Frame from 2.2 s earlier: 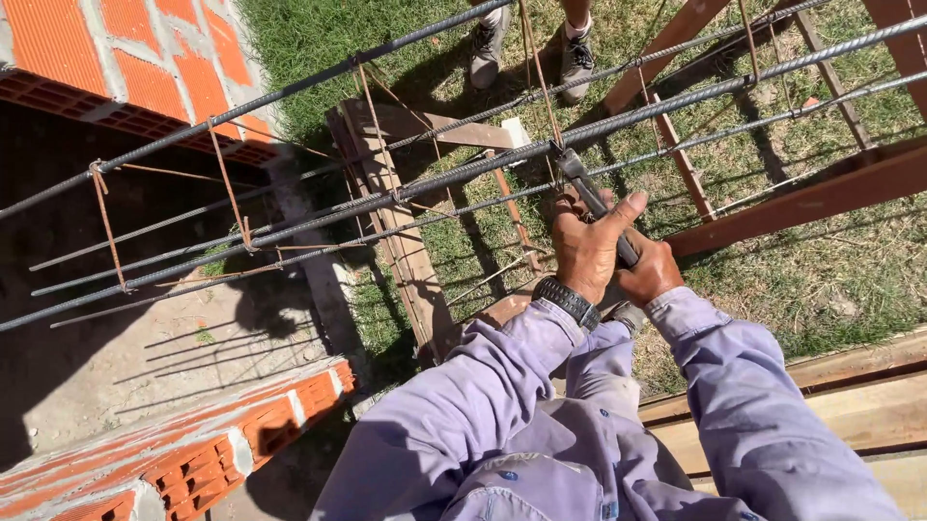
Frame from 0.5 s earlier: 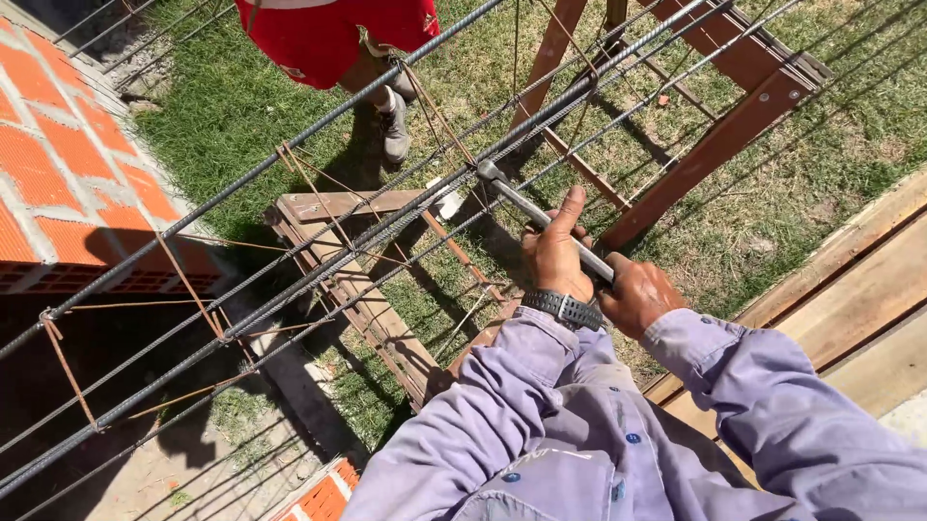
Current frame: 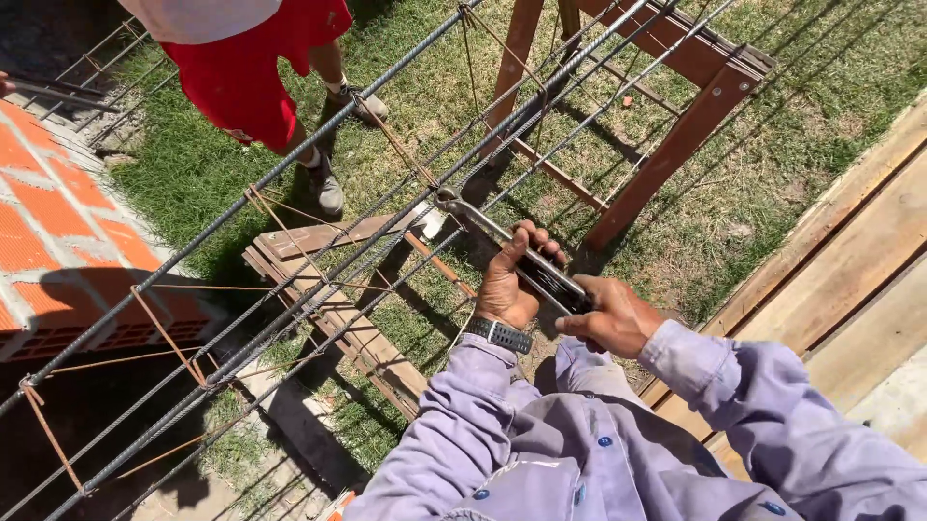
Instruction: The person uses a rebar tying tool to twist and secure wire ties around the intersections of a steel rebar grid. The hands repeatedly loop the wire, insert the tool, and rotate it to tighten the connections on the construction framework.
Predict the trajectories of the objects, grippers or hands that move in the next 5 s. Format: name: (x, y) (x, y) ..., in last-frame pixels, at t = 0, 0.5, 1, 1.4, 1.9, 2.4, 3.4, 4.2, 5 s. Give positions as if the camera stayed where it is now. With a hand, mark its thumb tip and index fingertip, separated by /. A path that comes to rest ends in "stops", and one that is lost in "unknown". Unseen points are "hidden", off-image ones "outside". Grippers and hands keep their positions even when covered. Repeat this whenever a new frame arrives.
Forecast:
steel tying pincers: (514, 253) (515, 262) (518, 256) (531, 264) (592, 267) (514, 256) hidden hidden hidden
bundle of thin tie wires: (547, 281) (553, 301) (543, 295) (538, 299) (449, 295) (468, 301) hidden (604, 249) (631, 211)
left hand: (525, 230)/(530, 231) (519, 255)/(521, 266) (506, 239)/(540, 252) (514, 256)/(530, 266) (458, 270)/(470, 283) (447, 291)/(459, 290) (558, 187)/(556, 172) (589, 207)/(605, 224) (639, 202)/(653, 218)
right hand: (552, 331)/(564, 316) (557, 356)/(564, 323) (567, 336)/(578, 324) (573, 304)/(580, 325) (615, 330)/(613, 329) (548, 294)/(570, 302) unknown

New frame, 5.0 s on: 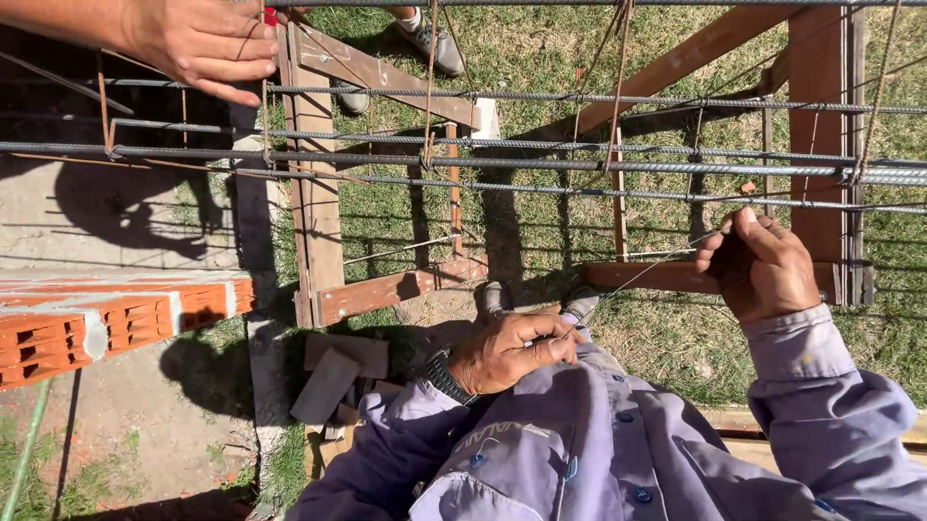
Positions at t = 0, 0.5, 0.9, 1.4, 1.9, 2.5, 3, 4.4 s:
left hand: (566, 339)/(570, 357) (545, 297)/(535, 307) (536, 250)/(540, 254) (546, 199)/(558, 182) (591, 181)/(595, 175) (591, 179)/(592, 166) (596, 178)/(600, 161) (600, 188)/(587, 182)
right hand: (744, 211)/(732, 227) (662, 201)/(655, 220) (627, 146)/(648, 139) (602, 123)/(626, 164) (604, 132)/(629, 143) (614, 100)/(633, 109) (603, 160)/(612, 158) (623, 155)/(619, 148)

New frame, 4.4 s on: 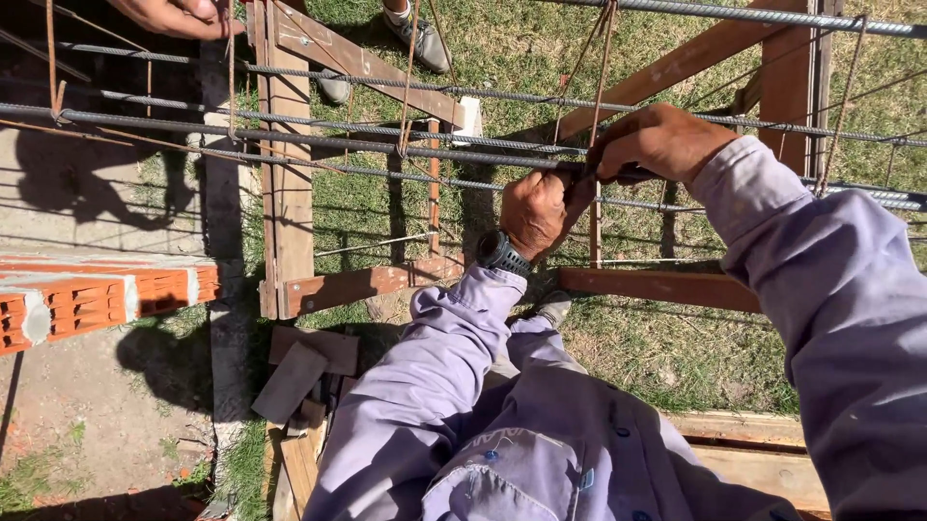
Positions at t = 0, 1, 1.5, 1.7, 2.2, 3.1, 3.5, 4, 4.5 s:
steel tying pincers: outside outside outside outside outside outside outside outside (913, 159)
bundle of thin tie wires: hidden (541, 393) (675, 4) (839, 54) (676, 370) (752, 402) (473, 191) outside (494, 2)
left hand: (578, 192)/(565, 185) (596, 195)/(589, 246) (644, 64)/(652, 126) (768, 58)/(731, 49) (622, 29)/(632, 15) (605, 181)/(592, 156) (591, 167)/(591, 165) (590, 170)/(596, 174) (607, 143)/(600, 148)
right hand: (602, 160)/(598, 152) (612, 175)/(617, 166) (616, 196)/(598, 181) (601, 174)/(586, 162) (608, 146)/(625, 167) (660, 277)/(645, 263) (777, 192)/(825, 187) (917, 257)/outside (904, 223)/(868, 247)

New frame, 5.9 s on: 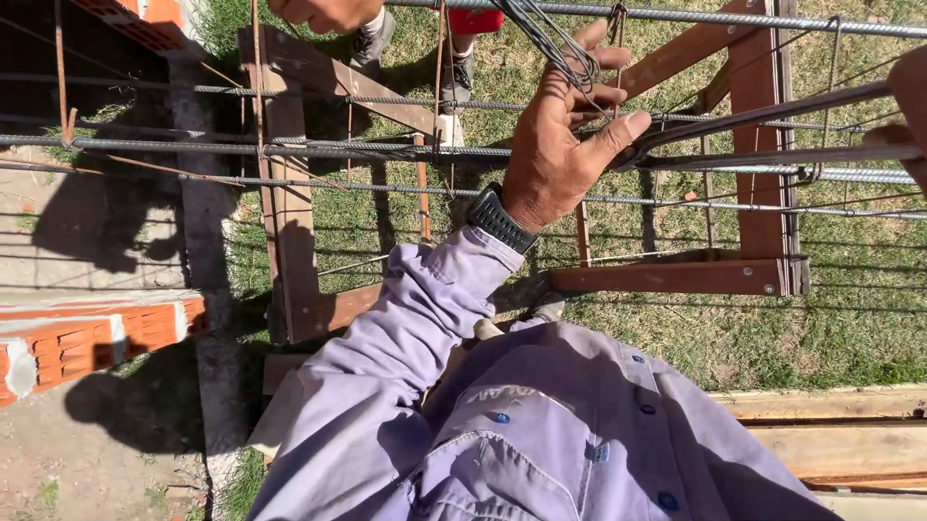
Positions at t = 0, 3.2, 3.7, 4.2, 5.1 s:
steel tying pincers: (768, 133) (821, 53) (730, 87) (856, 128) (700, 215)
bundle of thin tie wires: (547, 41) hidden (733, 82) (732, 156) (730, 267)
left hand: (639, 118)/(602, 49) (834, 89)/(840, 40) (864, 97)/(817, 82) (857, 174)/(891, 107) (746, 293)/(747, 253)

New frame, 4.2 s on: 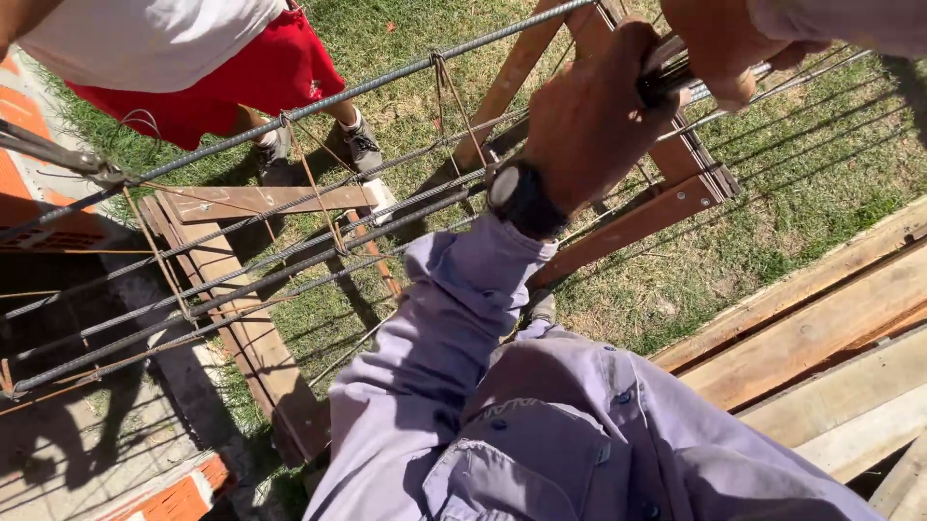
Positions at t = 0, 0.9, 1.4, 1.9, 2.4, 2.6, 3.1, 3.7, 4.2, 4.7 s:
steel tying pincers: (663, 72) (591, 191) (678, 158) (687, 112) outside (908, 1) (805, 57) stops
bundle of thin tie wires: (570, 144) (623, 229) (737, 209) (804, 87) (712, 124) (700, 133) (711, 158) (665, 228) (632, 261) (684, 218)
left hand: (676, 111)/(666, 54) (645, 245)/(632, 210) (753, 213)/(755, 192) (832, 80)/(808, 56) (750, 117)/(719, 121) (733, 120)/(705, 123) (722, 154)/(711, 134) (695, 229)/(682, 213) (652, 285)/(654, 282) (689, 274)/(696, 271)
right hand: (852, 102)/(886, 93) (647, 274)/(661, 266) (755, 244)/(764, 186) (857, 111)/(841, 93) outside outside (844, 22)/(798, 30) (742, 103)/(729, 120) (731, 109)/(724, 114) (756, 69)/(762, 73)

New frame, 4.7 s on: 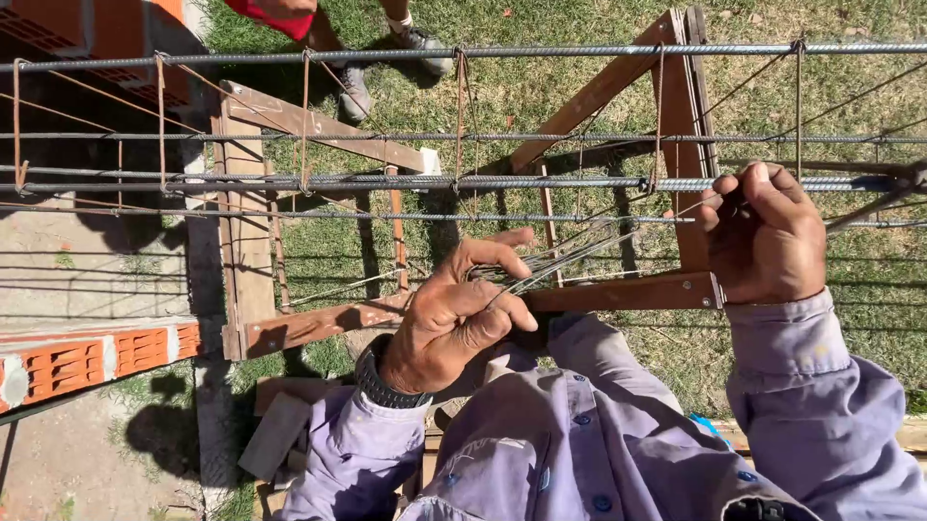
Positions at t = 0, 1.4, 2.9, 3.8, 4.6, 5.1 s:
steel tying pincers: (857, 191) (857, 191) outside (710, 173) (764, 194) (728, 243)
left hand: (502, 318)/(535, 324) (581, 189)/(590, 195) (652, 189)/(608, 183) (634, 203)/(614, 177) (656, 205)/(620, 178) (651, 201)/(622, 176)
right hand: (751, 171)/(753, 177) (682, 96)/(678, 116) (865, 156)/(886, 189) (696, 187)/(689, 164) (748, 202)/(751, 133) (710, 214)/(703, 224)

